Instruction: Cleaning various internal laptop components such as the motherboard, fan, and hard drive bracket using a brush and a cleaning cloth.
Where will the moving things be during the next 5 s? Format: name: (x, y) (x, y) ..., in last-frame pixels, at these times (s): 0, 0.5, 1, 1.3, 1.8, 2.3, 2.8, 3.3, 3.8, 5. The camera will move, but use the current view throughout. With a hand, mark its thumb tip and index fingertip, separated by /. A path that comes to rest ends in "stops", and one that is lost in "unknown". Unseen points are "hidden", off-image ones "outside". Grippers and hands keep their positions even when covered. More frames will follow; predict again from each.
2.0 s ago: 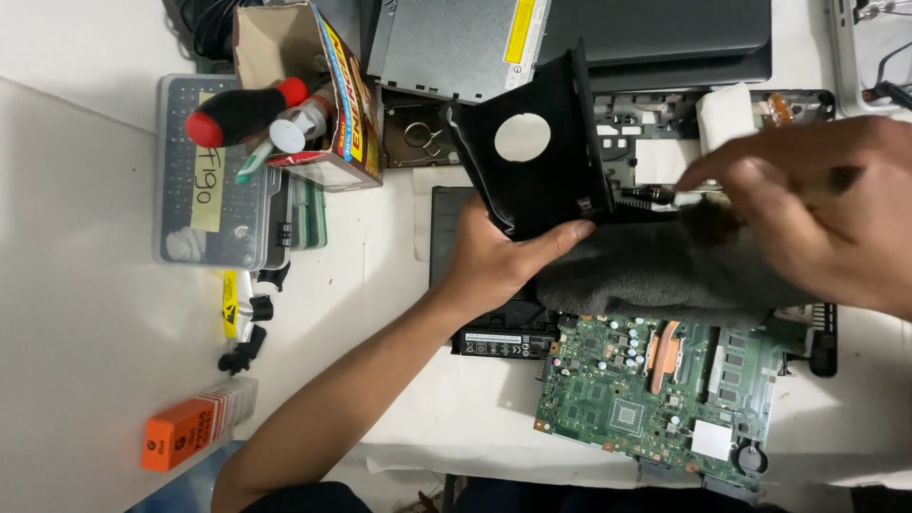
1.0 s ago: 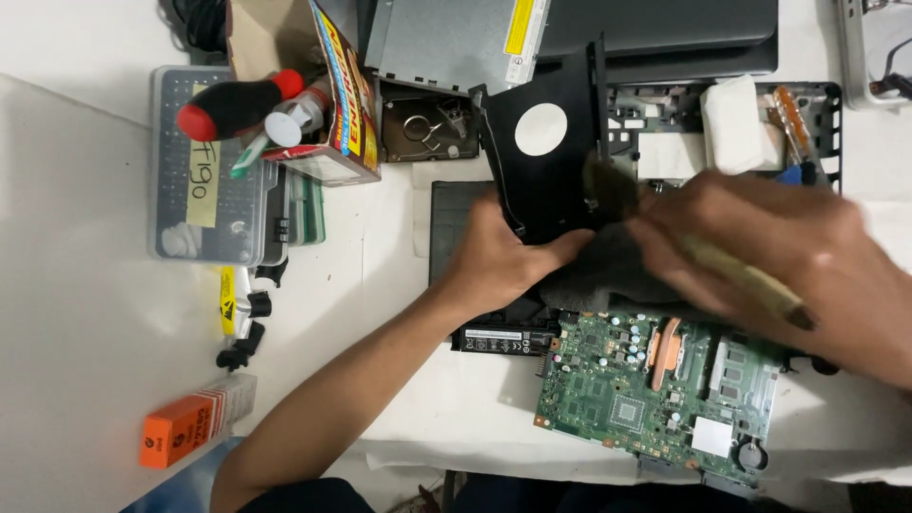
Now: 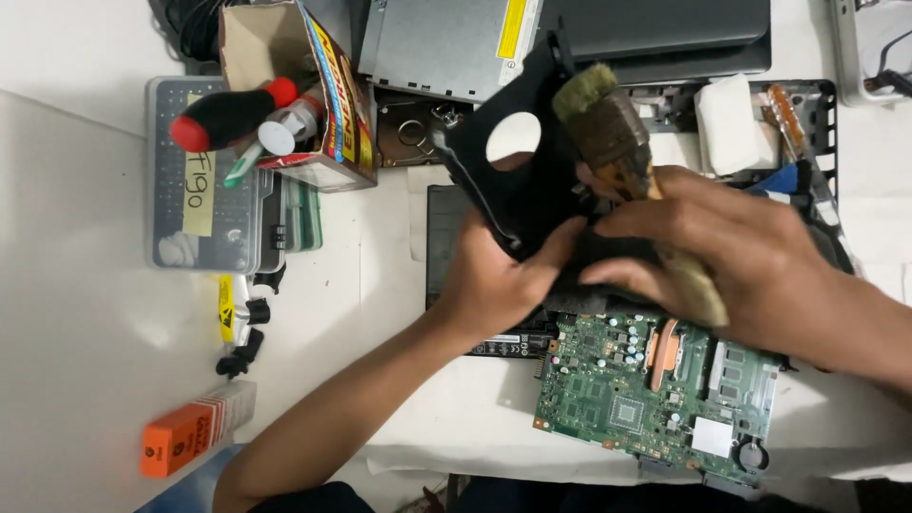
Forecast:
metal hard drive bracket with small circuit board: (522, 151) (604, 136) (589, 95) (591, 91) (590, 92) (587, 98) (567, 100) (553, 103) stops
wooden-handled paint brush: (641, 192) (681, 192) (684, 117) (671, 124) (666, 126) (665, 131) (649, 139) (638, 151) stops
left hand: (587, 228)/(577, 188) (611, 260)/(560, 168) (582, 223)/(550, 195) (572, 201)/(554, 175) (562, 194)/(553, 170) (555, 189)/(549, 164) (554, 189)/(538, 177) (547, 185)/(545, 181) stops
right hand: (605, 290)/(620, 233) (620, 249)/(655, 188) (660, 161)/(670, 111) (650, 156)/(664, 119) (642, 160)/(659, 126) (635, 180)/(659, 131) (620, 188)/(643, 136) (604, 201)/(623, 149) (604, 207)/(618, 157) (604, 200)/(618, 156)

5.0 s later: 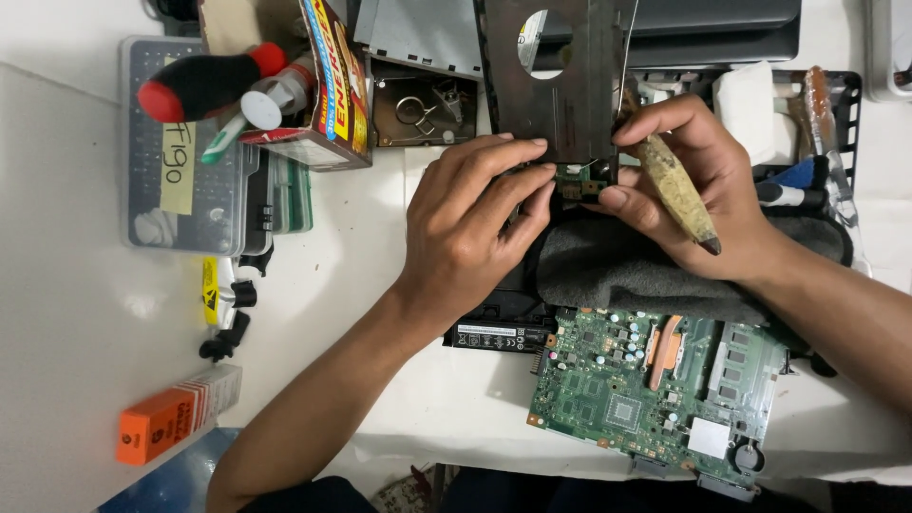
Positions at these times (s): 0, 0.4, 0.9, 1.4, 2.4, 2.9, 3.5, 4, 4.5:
metal hard drive bracket with small circuit board: (556, 86) (556, 85) (556, 85) (554, 86) (561, 84) (548, 95) (537, 159) stops
wooden-handled paint brush: (648, 145) (647, 144) (647, 144) (646, 144) (668, 141) (673, 125) (744, 131) (673, 275) (680, 253)
left hand: (546, 172)/(549, 169) (546, 172)/(549, 170) (545, 173)/(548, 168) (543, 174)/(549, 170) (556, 197)/(485, 90) (548, 203)/(553, 164) (558, 222)/(568, 202) (562, 220)/(577, 191) (558, 221)/(563, 219)
right hand: (609, 192)/(627, 146) (609, 193)/(627, 147) (609, 191)/(626, 146) (608, 192)/(626, 147) (634, 182)/(652, 137) (624, 164)/(630, 119) (693, 139)/(674, 97) (638, 281)/(613, 248) (646, 261)/(625, 235)

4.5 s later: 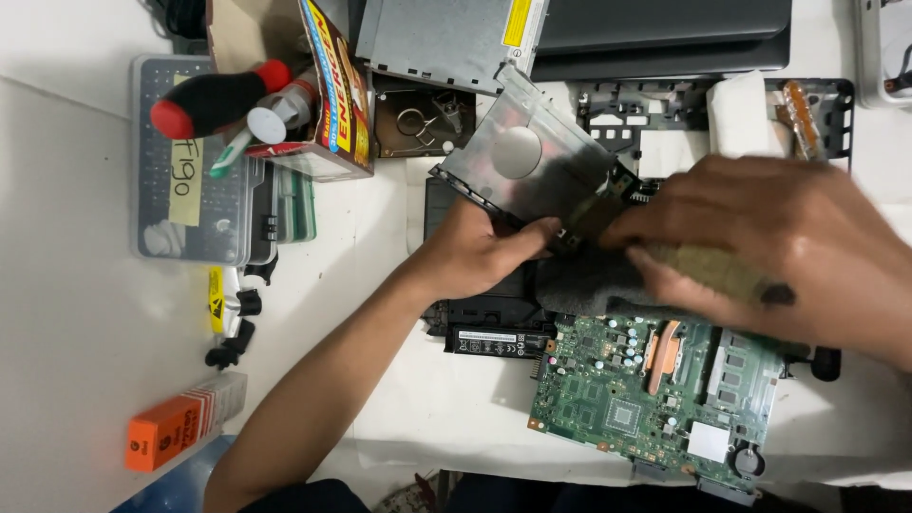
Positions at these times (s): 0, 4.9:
wooden-handled paint brush: (677, 256) outside
left hand: (558, 227)/(562, 225) (552, 227)/(563, 203)
right hand: (644, 265)/(624, 240) (875, 309)/(877, 296)

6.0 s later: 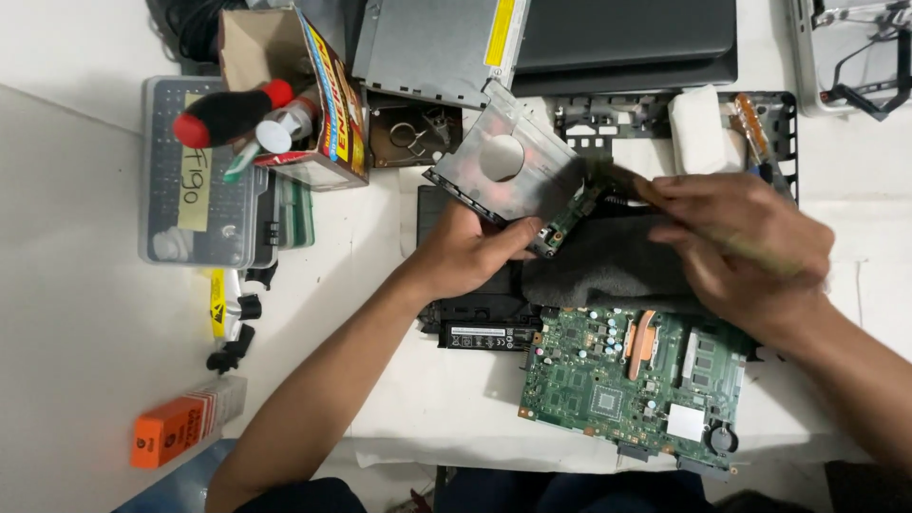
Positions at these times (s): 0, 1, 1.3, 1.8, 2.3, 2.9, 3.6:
wooden-handled paint brush: (687, 217) (659, 272) (650, 277) (690, 233) (669, 258) (687, 232) (685, 220)
left hand: (541, 227)/(539, 179) (542, 229)/(551, 232) (545, 226)/(561, 218) (545, 229)/(555, 220) (542, 230)/(547, 245) (539, 228)/(544, 233) (537, 228)/(553, 224)
right hand: (663, 227)/(689, 218) (619, 295)/(638, 269) (618, 300)/(646, 292) (625, 251)/(635, 246) (637, 279)/(657, 257) (639, 258)/(673, 240) (634, 250)/(654, 260)

